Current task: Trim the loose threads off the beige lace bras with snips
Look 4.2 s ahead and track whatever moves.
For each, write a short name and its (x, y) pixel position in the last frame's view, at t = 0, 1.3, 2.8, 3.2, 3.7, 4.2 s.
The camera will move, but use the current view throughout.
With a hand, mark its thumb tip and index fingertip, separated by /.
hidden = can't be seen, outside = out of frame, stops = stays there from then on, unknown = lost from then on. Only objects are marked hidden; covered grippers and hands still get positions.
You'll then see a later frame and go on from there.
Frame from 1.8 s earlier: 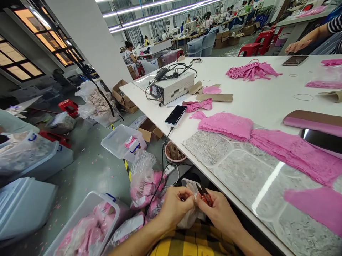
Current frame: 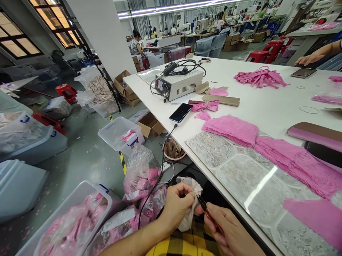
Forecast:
beige lace bra: (191, 203) (194, 205) (196, 201) (198, 201) (199, 204) (199, 204)
red-handled thread snips: (208, 212) (212, 203) (211, 212) (211, 210) (208, 203) (209, 204)
left hand: (195, 194)/(194, 198) (198, 197)/(197, 201) (200, 194)/(198, 199) (200, 196)/(200, 202) (201, 196)/(201, 203) (201, 197)/(203, 203)
right hand: (203, 201)/(203, 217) (201, 199)/(202, 204) (211, 202)/(205, 221) (210, 201)/(206, 222) (210, 206)/(209, 225) (209, 206)/(212, 225)

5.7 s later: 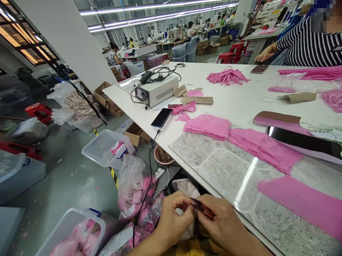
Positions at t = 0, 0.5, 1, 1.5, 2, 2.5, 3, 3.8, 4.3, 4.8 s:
beige lace bra: (188, 205) (190, 204) (190, 199) (189, 207) (188, 206) (189, 206) (191, 205) (190, 199) (190, 198) (188, 204)
red-handled thread snips: (202, 208) (210, 200) (208, 202) (206, 196) (200, 211) (199, 209) (201, 206) (208, 197) (205, 207) (205, 199)
left hand: (190, 208)/(196, 213) (192, 204)/(196, 210) (191, 209)/(196, 216) (191, 209)/(192, 213) (190, 201)/(189, 205) (189, 203)/(190, 207) (190, 203)/(191, 207) (192, 208)/(194, 215) (190, 209)/(194, 216) (190, 204)/(189, 207)
right hand: (199, 209)/(202, 220) (199, 202)/(204, 210) (198, 207)/(203, 214) (193, 204)/(202, 210) (198, 206)/(199, 225) (198, 205)/(199, 224) (203, 202)/(200, 217) (197, 204)/(202, 210) (196, 208)/(204, 218) (196, 198)/(201, 209)

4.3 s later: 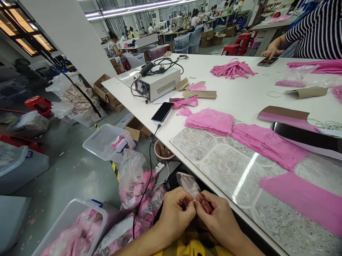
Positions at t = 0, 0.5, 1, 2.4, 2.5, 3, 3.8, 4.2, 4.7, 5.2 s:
beige lace bra: (190, 192) (187, 198) (188, 198) (189, 197) (189, 197) (189, 191) (192, 190) (192, 193) (189, 196) (189, 196)
red-handled thread snips: (204, 201) (205, 194) (198, 204) (198, 203) (198, 203) (207, 203) (208, 202) (210, 194) (200, 205) (200, 201)
left hand: (189, 203)/(194, 210) (189, 199)/(189, 201) (188, 195)/(189, 200) (188, 196)/(193, 204) (188, 197)/(193, 206) (190, 199)/(194, 208) (191, 202)/(195, 209) (194, 202)/(194, 207) (189, 192)/(190, 198) (189, 194)/(192, 202)
right hand: (195, 202)/(203, 212) (196, 193)/(200, 203) (198, 199)/(196, 218) (199, 200)/(200, 219) (198, 202)/(201, 221) (196, 200)/(197, 207) (197, 203)/(201, 212) (195, 199)/(202, 206) (204, 199)/(200, 215) (199, 198)/(200, 215)

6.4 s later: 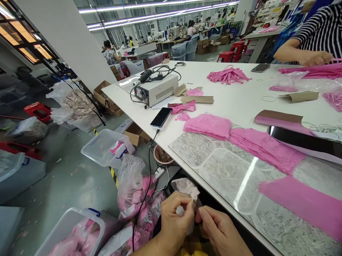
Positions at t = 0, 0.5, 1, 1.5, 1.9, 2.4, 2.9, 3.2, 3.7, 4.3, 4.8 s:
beige lace bra: (189, 199) (190, 204) (191, 197) (192, 201) (194, 199) (185, 214) (189, 228) (194, 205) (195, 213) (194, 206) (194, 210)
red-handled thread snips: (199, 207) (205, 203) (207, 204) (211, 200) (215, 200) (208, 202) (212, 198) (215, 198) (213, 197) (211, 201) (208, 196)
left hand: (188, 201)/(193, 210) (188, 200)/(192, 208) (193, 207)/(197, 217) (190, 201)/(192, 209) (188, 201)/(190, 208) (197, 211)/(198, 209) (198, 206)/(194, 209) (199, 209)/(195, 210) (203, 214)/(200, 209) (203, 214)/(197, 215) (197, 210)/(197, 214)
right hand: (200, 208)/(201, 228) (204, 205)/(201, 217) (198, 208)/(204, 216) (197, 199)/(200, 208) (197, 200)/(197, 200) (194, 205)/(200, 216) (197, 204)/(200, 211) (199, 201)/(202, 207) (199, 201)/(204, 209) (196, 206)/(200, 214) (194, 202)/(200, 210)

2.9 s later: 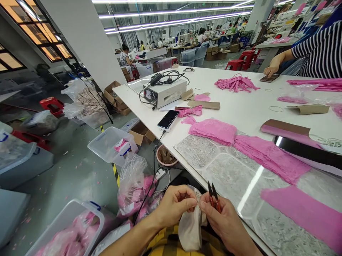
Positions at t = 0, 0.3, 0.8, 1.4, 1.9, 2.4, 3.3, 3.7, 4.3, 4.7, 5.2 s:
beige lace bra: (191, 222) (196, 202) (197, 210) (196, 202) (196, 206) (192, 222) (196, 220) (196, 220) stops
red-handled thread snips: (214, 197) (217, 197) (215, 197) (213, 199) (210, 195) (211, 194) (221, 230) (222, 231) (224, 231) (223, 229) (219, 217)
left hand: (201, 202)/(196, 206) (200, 206)/(197, 208) (205, 210)/(202, 206) (205, 210)/(199, 211) (199, 207)/(198, 211) (200, 205)/(196, 207) (204, 212)/(203, 213) (204, 212)/(204, 215) (206, 212)/(207, 216) (206, 214)/(205, 215) (207, 215)/(203, 215)
right hand: (200, 201)/(202, 208) (201, 199)/(204, 205) (201, 199)/(206, 208) (198, 203)/(201, 211) (196, 199)/(202, 208) (199, 199)/(204, 206) (216, 216)/(212, 242) (216, 214)/(211, 240) (217, 213)/(214, 241) (215, 213)/(215, 239) (219, 211)/(217, 236)

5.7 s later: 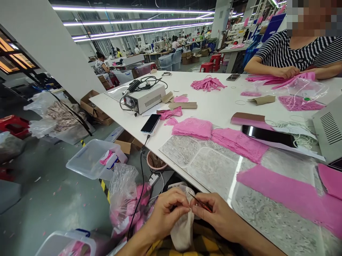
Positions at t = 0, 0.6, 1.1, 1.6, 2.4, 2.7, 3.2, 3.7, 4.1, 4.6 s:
beige lace bra: (183, 219) (195, 223) (188, 215) (188, 217) (187, 217) (187, 216) (184, 215) (188, 221) (189, 225) (151, 209)
red-handled thread snips: (201, 203) (201, 197) (199, 187) (198, 217) (198, 218) (202, 222) (196, 226) (200, 209) (192, 197) (167, 181)
left hand: (191, 208)/(189, 211) (187, 211)/(188, 218) (185, 204)/(183, 210) (186, 213)/(182, 216) (185, 216)/(186, 220) (182, 221)/(189, 224) (185, 233)/(194, 235) (182, 229)/(191, 229) (181, 207)/(181, 212) (159, 196)/(159, 196)
right hand: (188, 206)/(197, 217) (190, 201)/(198, 212) (197, 193)/(193, 202) (195, 210)/(197, 237) (192, 210)/(200, 236) (194, 213)/(202, 240) (195, 220)/(204, 249) (191, 219)/(181, 213) (185, 202)/(188, 210) (156, 189)/(164, 195)

